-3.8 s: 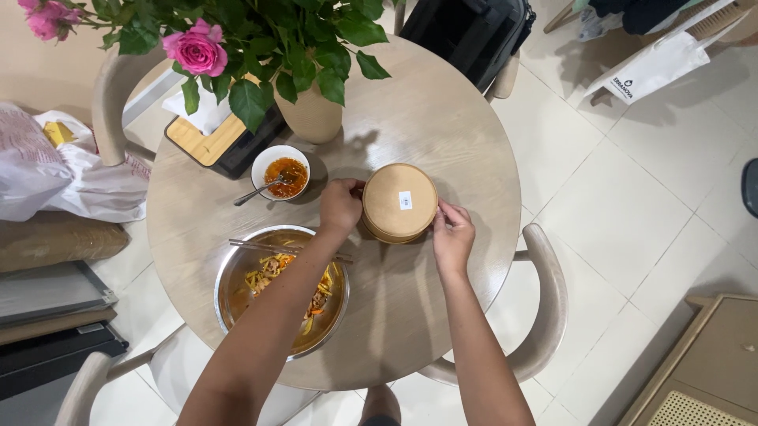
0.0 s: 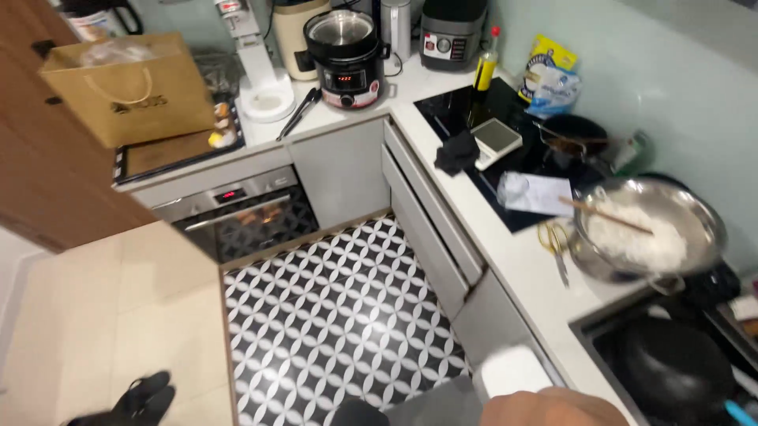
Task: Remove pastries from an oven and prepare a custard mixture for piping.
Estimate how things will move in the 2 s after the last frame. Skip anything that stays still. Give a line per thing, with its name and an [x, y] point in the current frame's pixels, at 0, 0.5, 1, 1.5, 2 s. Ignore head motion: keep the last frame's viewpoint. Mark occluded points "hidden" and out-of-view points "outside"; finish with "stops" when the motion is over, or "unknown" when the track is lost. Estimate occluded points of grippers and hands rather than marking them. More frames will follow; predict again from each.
piping bag with yellow filling: [220, 140] [216, 111] [181, 154] stops

